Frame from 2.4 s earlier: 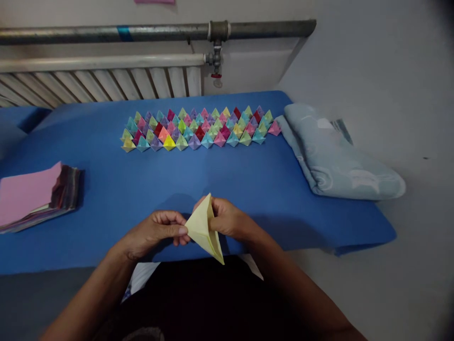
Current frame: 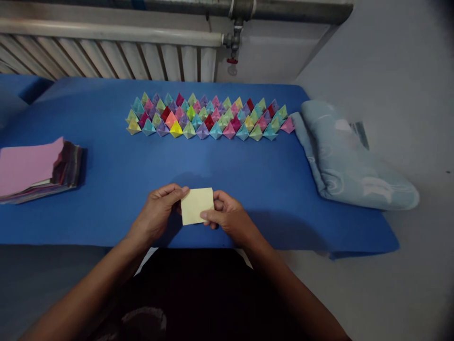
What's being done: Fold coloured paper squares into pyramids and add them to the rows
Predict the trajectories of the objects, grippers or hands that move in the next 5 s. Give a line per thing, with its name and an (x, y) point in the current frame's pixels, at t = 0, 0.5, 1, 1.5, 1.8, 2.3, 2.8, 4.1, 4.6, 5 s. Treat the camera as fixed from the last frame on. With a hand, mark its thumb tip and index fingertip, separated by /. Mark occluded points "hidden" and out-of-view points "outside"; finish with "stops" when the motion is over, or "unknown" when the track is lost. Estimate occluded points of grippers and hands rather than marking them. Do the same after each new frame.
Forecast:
pale yellow origami paper: (197, 206) (200, 204) (202, 194) (205, 198) stops
left hand: (194, 187)/(185, 200) (198, 192)/(187, 199) (205, 186)/(191, 191) (194, 206)/(203, 203) (195, 210)/(201, 207) (193, 207)/(198, 203) (195, 209)/(198, 207) (192, 198)/(189, 203) stops
right hand: (202, 213)/(205, 204) (203, 211)/(208, 205) (210, 205)/(209, 183) (207, 210)/(206, 203) (222, 201)/(212, 199) (219, 205)/(207, 200) (218, 204)/(207, 199) (213, 190)/(214, 194) stops

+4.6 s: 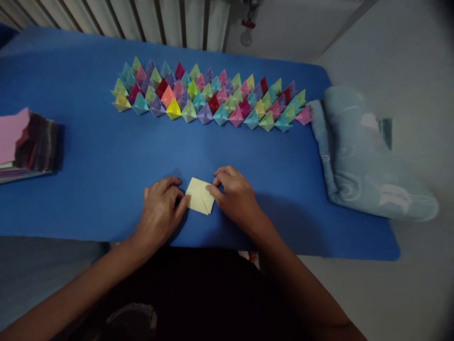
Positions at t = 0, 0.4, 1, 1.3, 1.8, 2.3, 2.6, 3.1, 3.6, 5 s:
left hand: (187, 194)/(184, 198) (188, 195)/(183, 197) (184, 201)/(195, 198) (189, 207)/(193, 202) (199, 209)/(195, 201) (194, 205)/(196, 203) (192, 208)/(195, 200) (186, 203)/(189, 203) (187, 197)/(186, 198) (186, 196)/(193, 190)
right hand: (212, 184)/(214, 189) (212, 184)/(214, 189) (214, 184)/(214, 184) (215, 186)/(203, 186) (215, 187)/(203, 188) (206, 197)/(198, 201) (201, 196)/(197, 199) (201, 196)/(199, 198) (198, 193)/(200, 197) (199, 189)/(199, 192)

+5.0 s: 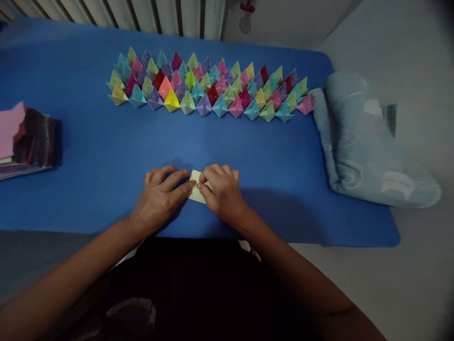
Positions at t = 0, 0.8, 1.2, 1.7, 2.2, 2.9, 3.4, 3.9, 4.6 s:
pale yellow origami paper: (198, 187) (201, 187) (199, 188) (199, 192) (199, 192) (208, 163) (208, 184) (208, 178) (208, 194)
left hand: (188, 188)/(194, 182) (189, 186)/(195, 174) (192, 178)/(197, 172) (194, 178)/(206, 176) (194, 182)/(202, 181) (207, 170)/(198, 170) (202, 180)/(191, 185) (199, 176)/(201, 177) (196, 200)/(203, 195)
right hand: (200, 182)/(200, 185) (213, 175)/(212, 171) (214, 180)/(208, 173) (214, 186)/(209, 179) (214, 184)/(207, 175) (208, 168)/(204, 164) (209, 182)/(211, 187) (214, 178)/(210, 180) (219, 204)/(214, 201)

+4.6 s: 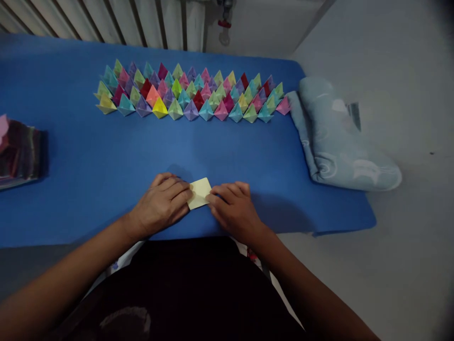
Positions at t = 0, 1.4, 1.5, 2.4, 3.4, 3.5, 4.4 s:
pale yellow origami paper: (199, 193) (202, 189) (203, 189) (202, 187) (200, 187) (201, 186) (205, 185)
left hand: (189, 200)/(195, 195) (194, 183)/(188, 184) (194, 183)/(188, 184) (194, 183)/(187, 184) (191, 202)/(201, 192) (191, 202)/(201, 193) (200, 193)/(200, 189)
right hand: (211, 202)/(206, 200) (213, 194)/(215, 202) (213, 195)/(215, 203) (215, 198)/(199, 192) (212, 199)/(198, 191) (211, 199)/(199, 191) (209, 201)/(204, 193)

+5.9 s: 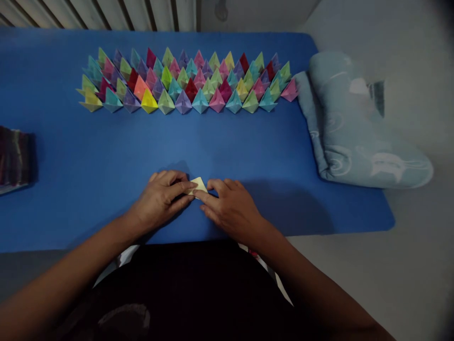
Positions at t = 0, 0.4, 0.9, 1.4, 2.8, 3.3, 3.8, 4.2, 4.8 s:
pale yellow origami paper: (198, 187) (198, 188) (199, 187) (200, 189) (200, 185) (184, 170) (186, 194) (178, 182) (182, 175)
left hand: (192, 192)/(196, 185) (188, 189)/(194, 184) (185, 196)/(195, 186) (192, 195)/(197, 190) (197, 190)/(198, 188) (178, 171)/(177, 169) (194, 200)/(188, 189) (179, 183)/(179, 186) (184, 176)/(183, 184)
right hand: (202, 204)/(195, 193) (203, 203)/(194, 192) (203, 204)/(194, 193) (208, 201)/(205, 196) (210, 194)/(207, 193) (214, 189)/(209, 178) (198, 196)/(196, 188) (188, 200)/(184, 193) (192, 180)/(185, 175)

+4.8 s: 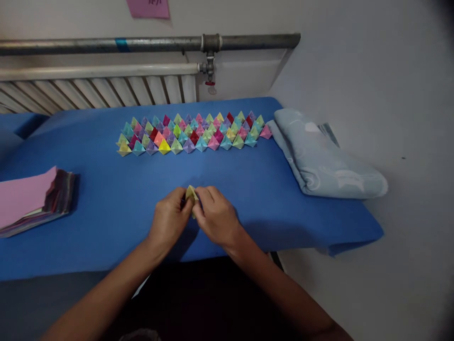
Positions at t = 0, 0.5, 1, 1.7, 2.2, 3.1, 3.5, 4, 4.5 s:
pale yellow origami paper: (191, 196) (191, 197) (192, 197) (189, 202) (185, 206) (181, 216) stops
left hand: (192, 197)/(191, 203) (186, 194)/(187, 191) (188, 198)/(187, 194) (187, 193)/(187, 193) (180, 202)/(178, 197) (177, 213)/(180, 211) (175, 214)/(177, 215) (176, 211)/(178, 211) (180, 209)/(180, 210)
right hand: (199, 200)/(193, 196) (199, 194)/(193, 189) (205, 198)/(195, 195) (201, 203)/(189, 206) (197, 212)/(182, 217) (192, 217)/(186, 216) (187, 215)/(182, 219) (189, 211)/(184, 216) (186, 209)/(184, 215)

